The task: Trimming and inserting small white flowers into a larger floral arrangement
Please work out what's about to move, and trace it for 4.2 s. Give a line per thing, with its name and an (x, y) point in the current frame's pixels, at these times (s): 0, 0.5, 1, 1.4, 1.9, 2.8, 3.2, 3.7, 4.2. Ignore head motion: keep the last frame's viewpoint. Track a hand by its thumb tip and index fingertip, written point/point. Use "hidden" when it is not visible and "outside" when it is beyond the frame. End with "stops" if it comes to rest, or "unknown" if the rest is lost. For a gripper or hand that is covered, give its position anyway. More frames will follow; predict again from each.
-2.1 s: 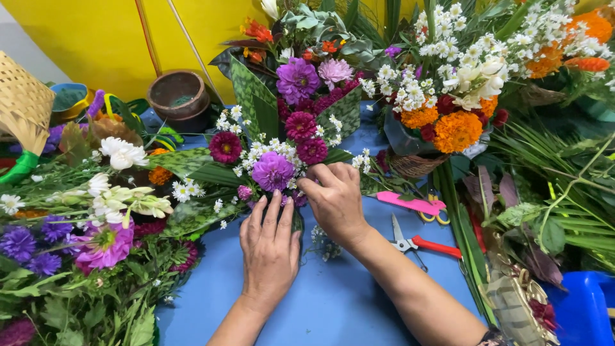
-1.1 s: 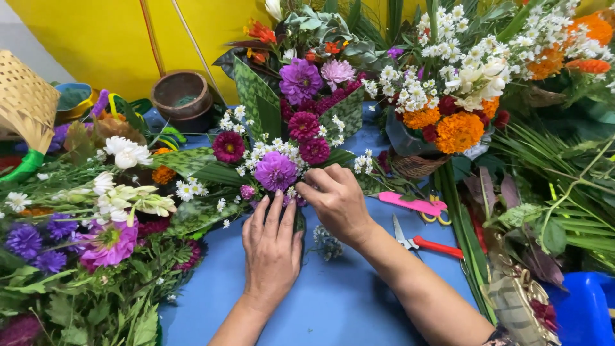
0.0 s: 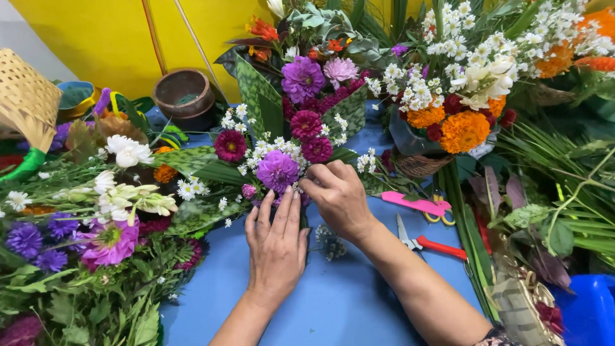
red-handled pruning shears: (416, 244) (416, 244) (416, 244) (416, 244) (416, 244) (416, 244) (416, 244) (416, 244) (402, 248)
small white flower sprig: (296, 186) (302, 185) (298, 182) (297, 182) (296, 182) (301, 181) (309, 180) stops
right hand: (311, 176)/(306, 182) (315, 186)/(310, 176) (316, 177)/(309, 177) (312, 177)/(306, 179) (312, 179)/(308, 184) (311, 178)/(308, 174) (321, 178)/(322, 176) (319, 192)/(321, 179) (388, 253)/(408, 236)

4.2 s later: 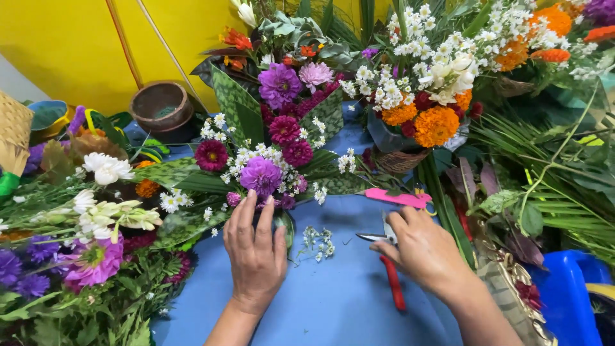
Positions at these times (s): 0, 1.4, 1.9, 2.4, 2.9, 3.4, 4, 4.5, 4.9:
red-handled pruning shears: (386, 242) (374, 228) (353, 196) (344, 194) (333, 194) (336, 188) (385, 216) (359, 226) (354, 239)
left hand: (281, 225)/(271, 201) (274, 226)/(271, 203) (274, 226)/(273, 205) (274, 226)/(274, 206) (274, 226)/(274, 206) (274, 225)/(274, 207) (271, 225)/(270, 204) (261, 222)/(250, 202) (267, 226)/(268, 211)
right hand: (374, 248)/(392, 230) (378, 249)/(374, 234) (367, 210)/(380, 208) (358, 207)/(374, 202) (347, 207)/(374, 197) (351, 204)/(371, 192) (397, 235)/(409, 221) (357, 245)/(384, 227) (352, 236)/(364, 225)

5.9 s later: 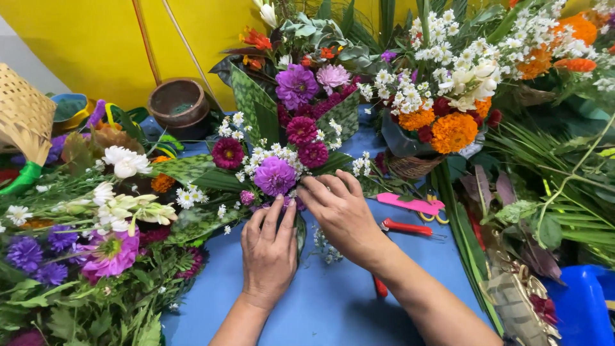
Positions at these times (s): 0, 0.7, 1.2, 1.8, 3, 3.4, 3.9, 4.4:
left hand: (292, 229)/(292, 203) (288, 223)/(266, 198) (285, 222)/(266, 200) (285, 224)/(279, 205) (258, 221)/(263, 203) (255, 218)/(261, 201) (253, 219)/(261, 202) (251, 218)/(253, 200)
right hand: (316, 199)/(300, 189) (338, 208)/(325, 202) (343, 236)/(329, 234) (335, 233)/(335, 236) (315, 282)/(315, 285) outside/(261, 319) (251, 321)/(263, 252) unknown

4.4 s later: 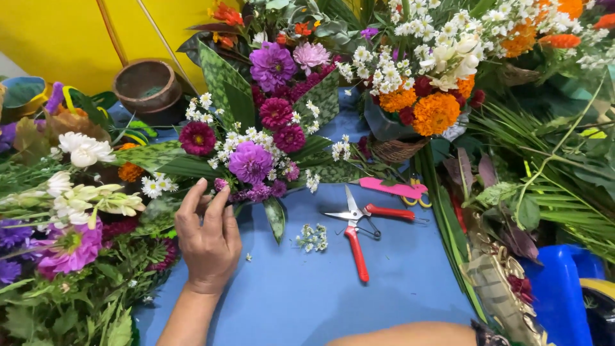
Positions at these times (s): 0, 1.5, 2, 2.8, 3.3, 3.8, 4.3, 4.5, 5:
red-handled pruning shears: (357, 218) (357, 218) (357, 218) (358, 224) (363, 222) (346, 254) (343, 264) stops
small white daisy sprig: hidden (291, 231) (287, 222) (284, 219) (288, 221) (294, 226) (298, 231) stops
left hand: (226, 208)/(228, 190) (300, 237)/(296, 236) (292, 229)/(291, 235) (288, 226)/(284, 235) (291, 228)/(288, 235) (293, 234)/(291, 237) (294, 235)/(294, 239) stops

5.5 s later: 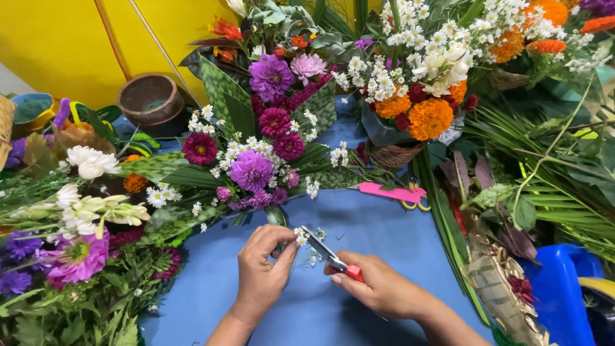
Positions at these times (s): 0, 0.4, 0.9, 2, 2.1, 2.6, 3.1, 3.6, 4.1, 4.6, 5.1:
red-handled pruning shears: (342, 266) (340, 266) (338, 266) (378, 225) stops
small white daisy sprig: (301, 235) (300, 236) (299, 235) (302, 231) (305, 234) (309, 189) (288, 173) (280, 174) stops
left hand: (295, 241)/(297, 244) (295, 241)/(296, 244) (294, 240)/(296, 242) (297, 239)/(303, 232) (300, 242)/(301, 232) (275, 228)/(279, 213) (286, 217)/(276, 186) (289, 216)/(271, 182) (291, 218)/(277, 185) (292, 218)/(275, 189) (295, 222)/(278, 189)
right hand: (334, 278)/(328, 276) (333, 278)/(332, 278) (330, 277)/(336, 284) (331, 237)/(325, 221) (315, 242)/(307, 223) (316, 193)/(314, 188) (296, 169)/(292, 167) (286, 171)/(284, 169) (283, 173)/(283, 168) (286, 173)/(282, 172) (292, 173)/(282, 171)

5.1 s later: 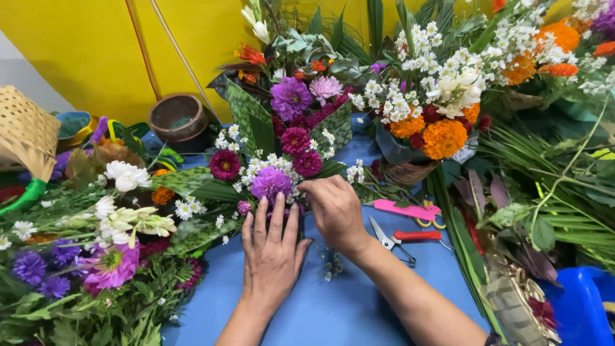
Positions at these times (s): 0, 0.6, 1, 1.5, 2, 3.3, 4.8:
left hand: (310, 236)/(296, 204) (313, 240)/(297, 206) (312, 240)/(297, 206) (312, 240)/(297, 205) (301, 232)/(285, 205) (324, 258)/(332, 260) (317, 277)/(313, 277)
right hand: (310, 189)/(300, 186) (312, 193)/(301, 185) (312, 194)/(301, 188) (314, 193)/(302, 190) (341, 226)/(344, 225) (346, 245)/(343, 241) (345, 241)/(346, 239)

